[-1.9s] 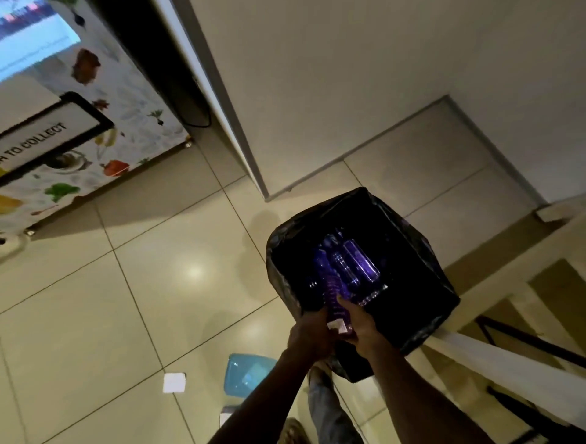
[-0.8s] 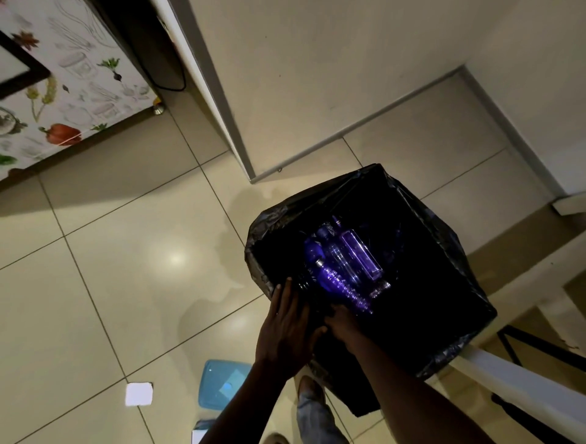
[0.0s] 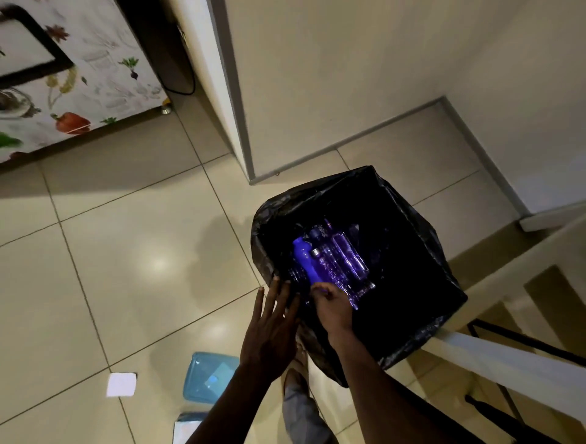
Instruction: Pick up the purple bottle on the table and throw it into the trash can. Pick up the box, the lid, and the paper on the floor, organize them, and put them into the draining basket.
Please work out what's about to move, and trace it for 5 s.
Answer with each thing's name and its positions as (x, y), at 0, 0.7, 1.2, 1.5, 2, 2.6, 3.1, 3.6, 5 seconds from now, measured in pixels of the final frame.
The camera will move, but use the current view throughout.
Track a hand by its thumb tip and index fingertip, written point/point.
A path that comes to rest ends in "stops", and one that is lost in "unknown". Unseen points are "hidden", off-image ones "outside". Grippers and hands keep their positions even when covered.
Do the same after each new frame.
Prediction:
white binder clip box: (188, 430) (188, 430) (188, 430) (188, 430) (185, 431) (182, 407) (197, 380) (200, 377) (183, 394)
blue plastic lid: (211, 378) (211, 378) (211, 378) (211, 378) (211, 378) (211, 378) (211, 378) (211, 378) (198, 388)
left hand: (292, 336)/(295, 294) outside outside outside (158, 431)/(169, 431) (169, 419)/(177, 415) (195, 405)/(191, 393) (191, 403)/(189, 394) (179, 407)/(171, 407)
right hand: (312, 293)/(309, 288) (204, 443)/(210, 413) outside/(188, 439) outside/(193, 423) outside/(181, 415) (176, 413)/(182, 399) (200, 386)/(204, 375) (206, 390)/(210, 388) (189, 401)/(199, 389)

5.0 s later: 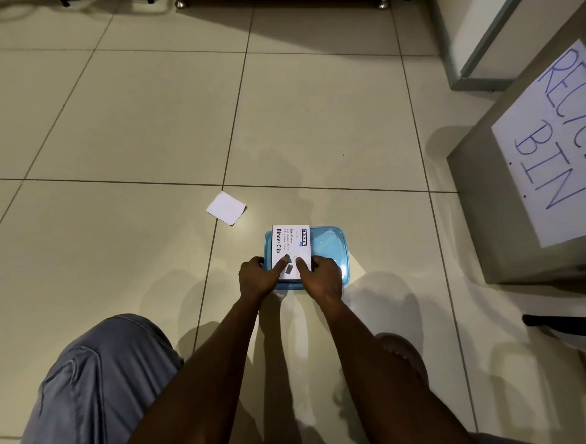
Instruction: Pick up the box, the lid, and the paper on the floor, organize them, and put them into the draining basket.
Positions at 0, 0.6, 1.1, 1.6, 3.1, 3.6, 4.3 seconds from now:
white binder clip box: (291, 252) (290, 248) (246, 258) (251, 256) (250, 256) (250, 256) (248, 261)
blue plastic lid: (309, 256) (309, 254) (264, 266) (257, 275) (228, 273) stops
pale yellow paper: (350, 266) (350, 266) (350, 266) (327, 252) (288, 263) (286, 260) (286, 269)
left hand: (286, 257)/(267, 261) (284, 253)/(269, 257) (239, 265)/(232, 262) (273, 264)/(253, 238) (268, 267)/(252, 245) (270, 267)/(252, 244) (223, 225)/(214, 218)
right hand: (303, 255)/(314, 257) (337, 272)/(347, 257) (291, 287)/(300, 271) (329, 277)/(349, 255) (284, 276)/(304, 260) (284, 275)/(302, 254) (251, 232)/(260, 214)

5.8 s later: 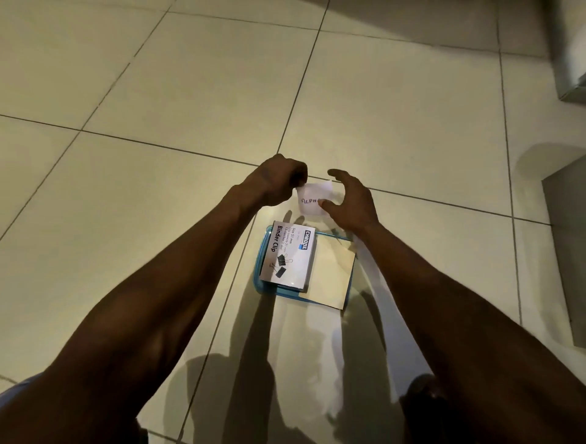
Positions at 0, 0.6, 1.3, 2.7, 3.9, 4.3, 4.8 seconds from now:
small white paper marked ALPHA: (315, 198) (342, 244) (333, 262) hidden hidden hidden hidden
pale yellow paper: (330, 272) (330, 272) (329, 284) hidden hidden hidden hidden
left hand: (284, 182)/(297, 183) (300, 210)/(297, 209) (297, 239)/(271, 223) unknown
right hand: (323, 203)/(332, 178) (348, 248)/(355, 245) (342, 263)/(358, 262) unknown

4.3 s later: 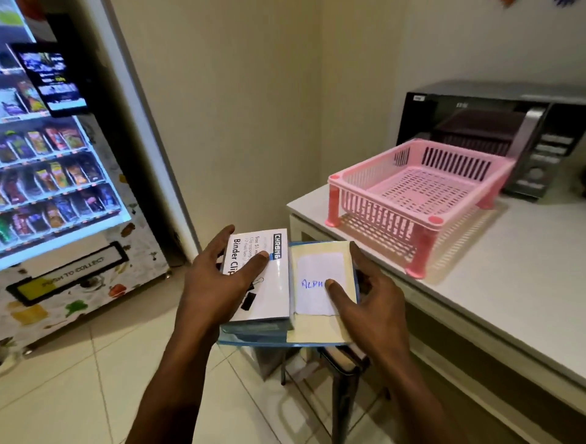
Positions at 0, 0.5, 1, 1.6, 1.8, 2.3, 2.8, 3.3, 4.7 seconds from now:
white binder clip box: (259, 278) (365, 265) (507, 274) (485, 260) (487, 253) (489, 256) (547, 204) (440, 169) (416, 201)
blue plastic lid: (291, 300) (388, 297) (525, 302) (498, 281) (499, 274) (504, 265) stops
small white paper marked ALPHA: (320, 284) (423, 292) (545, 299) (507, 273) (512, 266) (536, 253) stops
pale yellow paper: (319, 313) (416, 320) (547, 322) (516, 292) (518, 283) (560, 265) stops
left hand: (261, 253)/(230, 223) (382, 254)/(357, 213) (541, 293)/(484, 236) (511, 270)/(460, 235) (517, 275)/(469, 236) (500, 280)/(479, 231) (570, 235)/(510, 194) (416, 174)/(410, 169) (521, 243)/(522, 240)
right hand: (330, 284)/(345, 248) (436, 292)/(476, 264) (555, 296)/outside (509, 267)/(525, 254) (515, 258)/(544, 239) (496, 280)/(494, 242) (570, 231)/(554, 194) (446, 188)/(435, 161) (508, 240)/(505, 229)

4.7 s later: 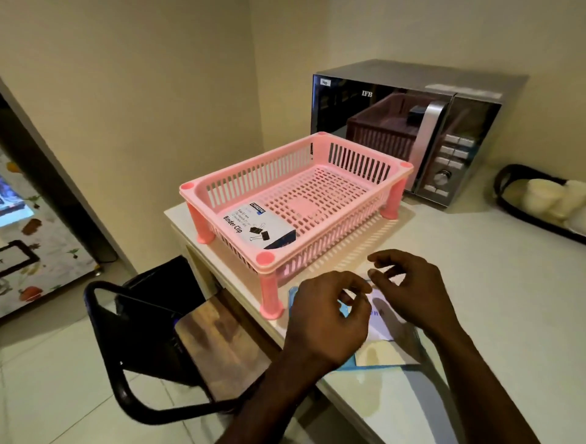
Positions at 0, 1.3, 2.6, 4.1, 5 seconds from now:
small white paper marked ALPHA: (380, 318) (374, 313) (368, 311) (390, 221) (294, 199)
pale yellow paper: (385, 346) (370, 335) (368, 334) (391, 246) (296, 209)
left hand: (363, 295)/(369, 288) (353, 309)/(347, 278) (369, 318)/(345, 271) (380, 236)/(355, 187) (274, 200)/(268, 180)
right hand: (373, 276)/(372, 261) (376, 311)/(396, 275) (370, 308)/(384, 281) (413, 212)/(424, 194) (302, 187)/(297, 176)

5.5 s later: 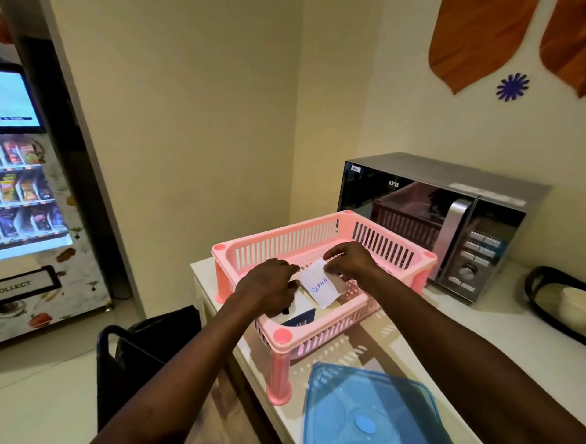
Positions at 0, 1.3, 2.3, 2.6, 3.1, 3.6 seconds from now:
blue plastic lid: (369, 417) (369, 417) (483, 372) (485, 275) (387, 243) (369, 257)
small white paper marked ALPHA: (320, 284) (320, 296) stops
left hand: (296, 280)/(297, 264) (405, 368)/(410, 353) (445, 337)/(440, 295) (436, 278)/(414, 227) (344, 250)/(331, 238) (329, 270)/(319, 244)
right hand: (327, 270)/(326, 261) (380, 393)/(387, 371) (491, 338)/(504, 340) (499, 288)/(501, 279) (383, 246)/(391, 244) (346, 279)/(369, 272)

